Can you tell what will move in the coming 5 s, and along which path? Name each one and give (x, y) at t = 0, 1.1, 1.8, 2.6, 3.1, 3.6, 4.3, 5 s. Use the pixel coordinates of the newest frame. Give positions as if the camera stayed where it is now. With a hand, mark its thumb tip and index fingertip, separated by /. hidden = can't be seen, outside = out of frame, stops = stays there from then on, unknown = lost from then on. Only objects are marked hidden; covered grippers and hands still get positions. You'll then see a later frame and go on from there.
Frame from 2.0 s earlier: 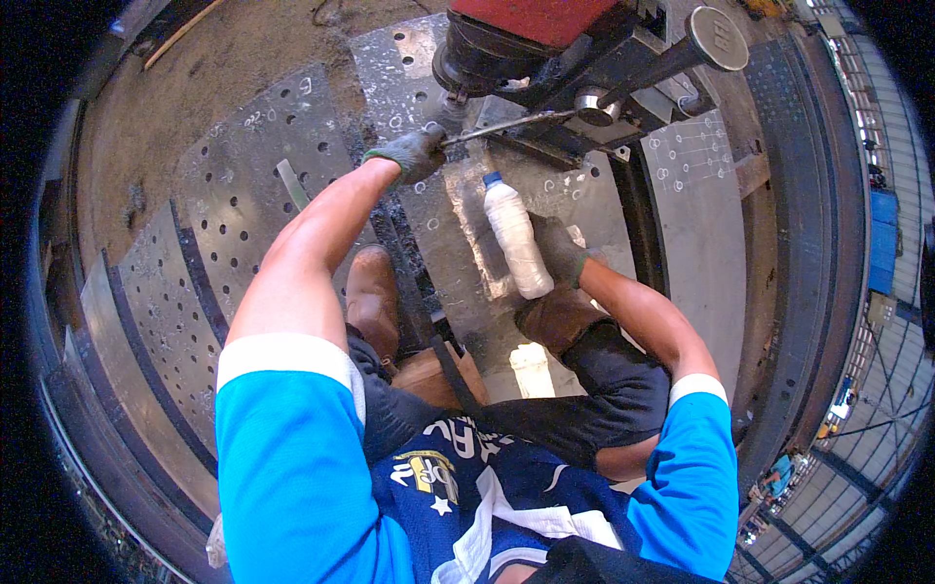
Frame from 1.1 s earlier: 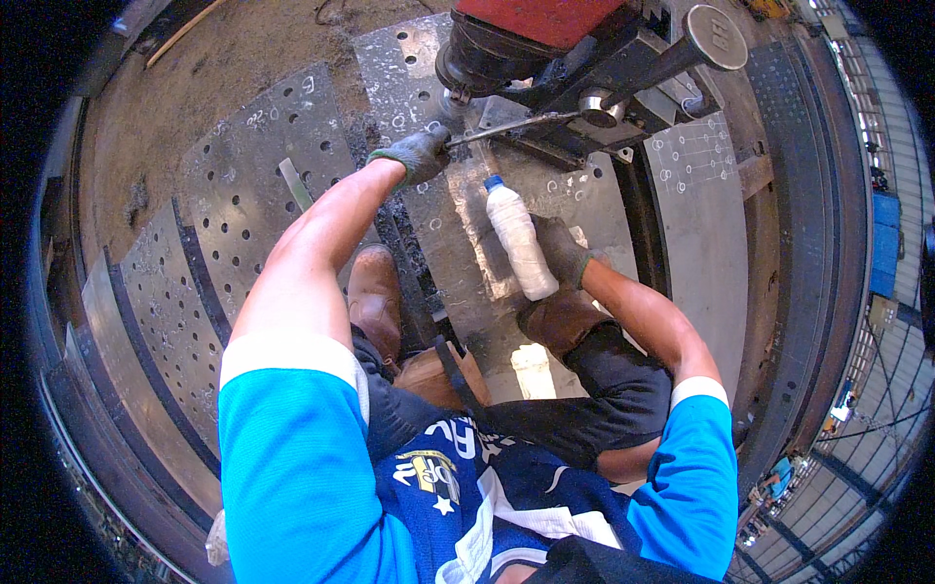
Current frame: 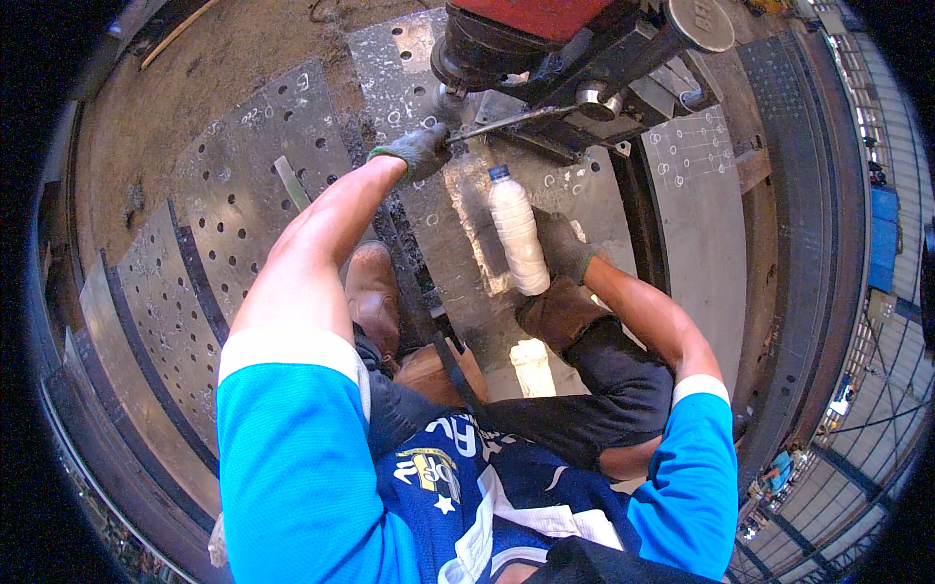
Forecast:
white plastic bottle with blue cap: (519, 232) (511, 227) (452, 242) hidden hidden (515, 272) stops
flat metal strip: (292, 184) (292, 184) (292, 184) (292, 184) (292, 184) (292, 184) (300, 203) (400, 126)
spoked metal drill feed handle: (595, 101) (595, 96) (588, 98) (590, 91) (589, 94) (603, 109) (577, 100) (441, 90)
left hand: (448, 152)/(440, 142) (441, 144)/(438, 134) outside (745, 188)/(733, 164) (764, 205)/(755, 172) (786, 137)/(773, 91) (320, 220)/(296, 216) (407, 133)/(409, 134)
right hand: (518, 237)/(514, 215) (510, 230)/(517, 213) (494, 234)/(492, 235) (592, 217)/(597, 213) (640, 209)/(651, 197) (745, 181)/(757, 149) (621, 194)/(632, 180) (620, 187)/(623, 176)

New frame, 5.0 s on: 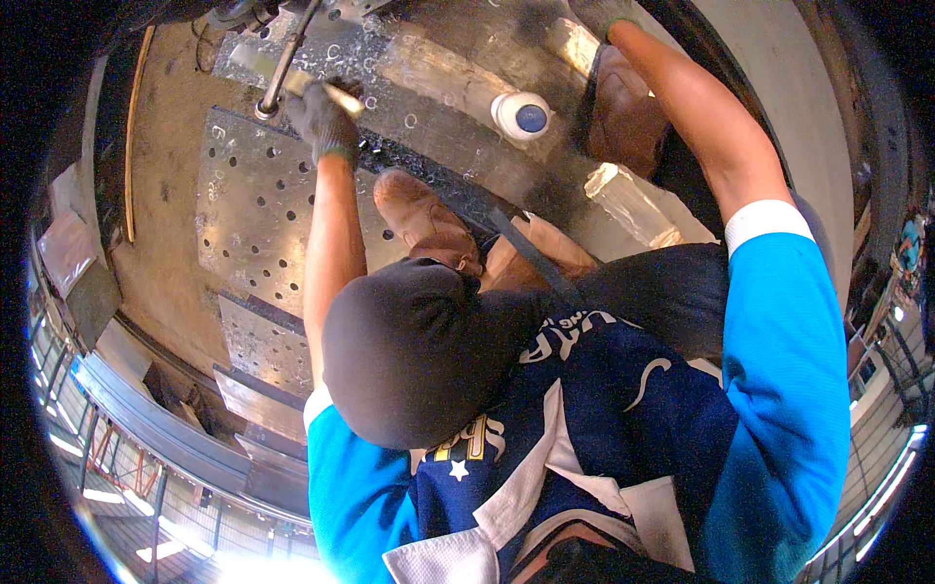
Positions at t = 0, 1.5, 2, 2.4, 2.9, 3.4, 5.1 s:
flat metal strip: (304, 85) (339, 69) (279, 128) (358, 74) (357, 88) (373, 71) (300, 140)
spoked metal drill feed handle: (304, 29) (304, 26) (303, 29) (314, 16) (332, 22) outside outside
left hand: (316, 82)/(322, 79) (366, 63)/(369, 73) (302, 131)/(294, 133) (352, 113)/(354, 98) (350, 119)/(346, 110) (373, 103)/(371, 89) (330, 136)/(327, 132)

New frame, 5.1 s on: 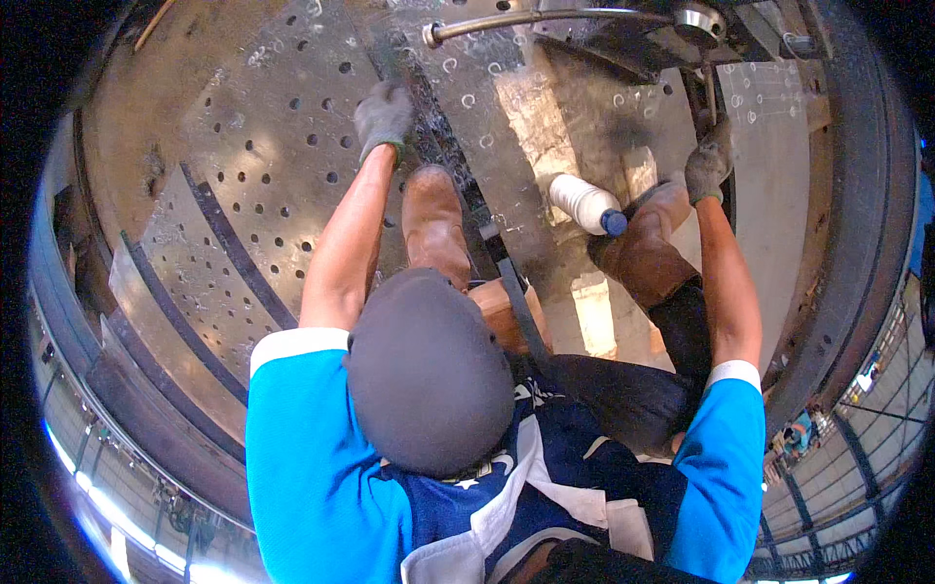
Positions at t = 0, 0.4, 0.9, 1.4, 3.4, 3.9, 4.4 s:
flat metal strip: (384, 76) (377, 85) (426, 88) (351, 117) (330, 160) stops
red and black magnetic drill: (643, 29) (643, 29) (643, 29) (643, 29) outside (531, 20) (564, 79)
spoked metal drill feed handle: (698, 23) (683, 8) (679, 1) outside (593, 6) (556, 1) (561, 2)
left hand: (404, 92)/(399, 86) (396, 104)/(389, 96) (413, 112)/(408, 100) (367, 138)/(356, 134) unknown
right hand: (703, 134)/(720, 114) (700, 128)/(714, 105) (704, 120)/(701, 105) (723, 118)/(727, 106) (748, 147)/(742, 125) (741, 144)/(731, 109) (746, 127)/(742, 99)

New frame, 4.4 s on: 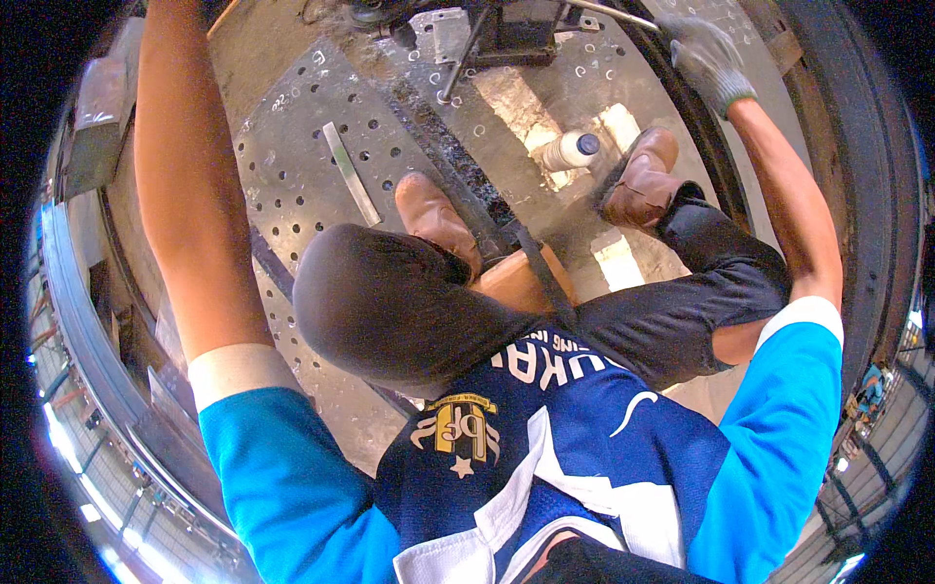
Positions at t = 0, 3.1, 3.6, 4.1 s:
red and black magnetic drill: (475, 22) (488, 41) (480, 34) outside
spoked metal drill feed handle: (497, 4) (596, 19) (581, 13) outside
right hand: (678, 43)/(665, 23) (653, 48)/(640, 28) (648, 47)/(635, 34) outside

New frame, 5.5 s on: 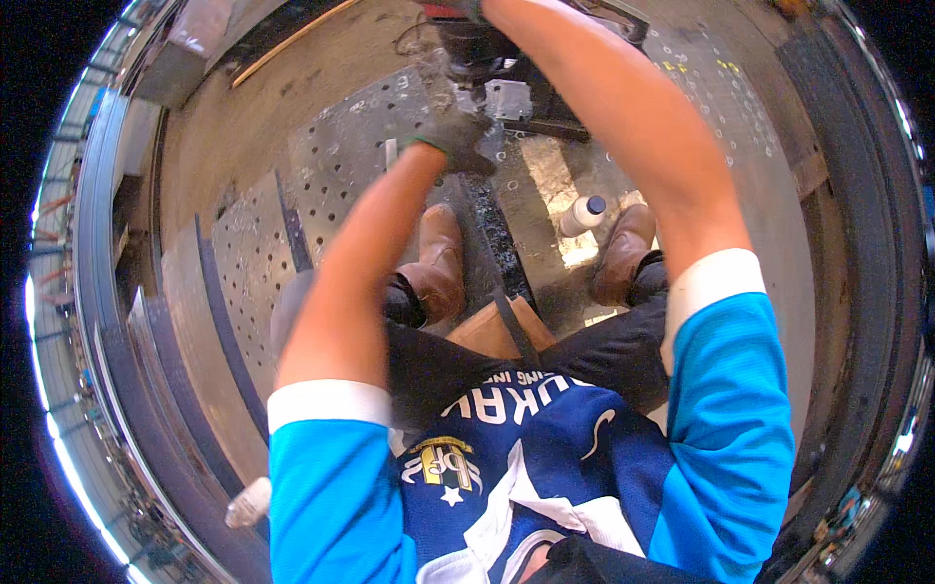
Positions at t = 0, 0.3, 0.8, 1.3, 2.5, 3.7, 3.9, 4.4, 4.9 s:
white plastic bottle with blue cap: (583, 216) (583, 216) (584, 208) hidden (453, 188) (452, 187) (450, 192) (447, 183) (445, 194)
spoked metal drill feed handle: hidden (636, 92) (622, 74) (557, 59) (595, 69) (613, 69) (613, 68) (562, 59) (560, 63)
left hand: (493, 170)/(488, 120) (563, 237)/(551, 172) (588, 226)/(577, 197) (543, 202)/(526, 181) (473, 178)/(471, 186) (472, 175)/(471, 178) (470, 179)/(466, 183) (464, 178)/(463, 175) (457, 175)/(457, 160)
right hand: outside (344, 32)/(333, 36) (354, 52)/(347, 53) (343, 50)/(355, 46) (360, 72)/(348, 64) (366, 65)/(355, 61) (373, 67)/(357, 63) (359, 65)/(354, 61) (332, 60)/(346, 59)

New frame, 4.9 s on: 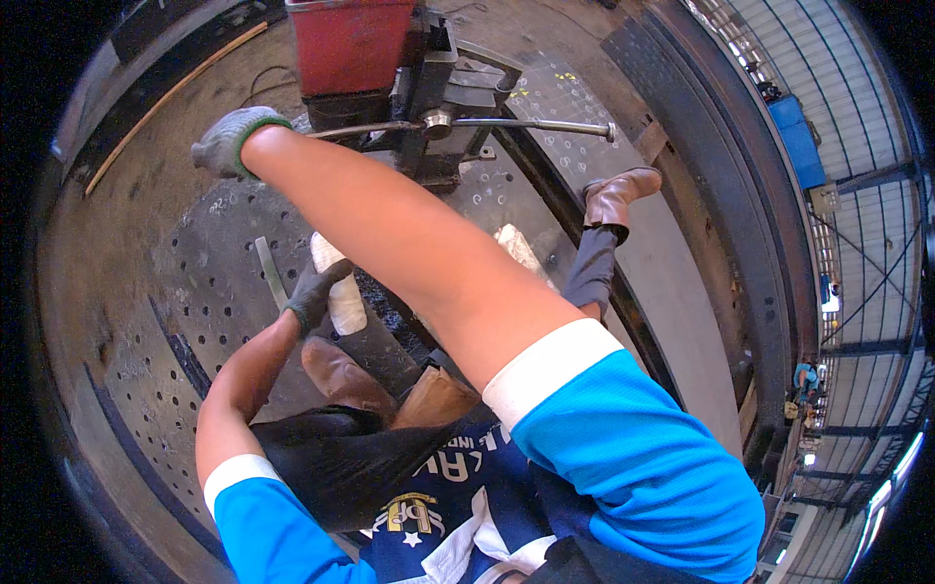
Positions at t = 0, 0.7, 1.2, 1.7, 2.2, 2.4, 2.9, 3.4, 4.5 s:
white plastic bottle with blue cap: (339, 285) (338, 285) (342, 298) (342, 315) (344, 314) (346, 314) (348, 282) (348, 280) (350, 270)
spoked metal drill feed handle: (435, 123) (435, 123) (434, 123) (430, 120) (430, 121) (433, 123) (439, 119) (436, 122) (464, 125)
left hand: (346, 262)/(337, 245) (343, 261)/(340, 245) (348, 270)/(343, 255) (340, 271)/(344, 259) (342, 262)/(341, 251) (344, 264)/(344, 252) (362, 268)/(357, 270) (366, 266)/(357, 266) (368, 261)/(360, 252)
right hand: (199, 156)/(211, 151) (198, 156)/(210, 152) (193, 160)/(209, 151) (188, 162)/(205, 153) (191, 162)/(205, 154) (194, 162)/(209, 154) (221, 163)/(223, 154) (243, 160)/(230, 163) (229, 160)/(227, 166)

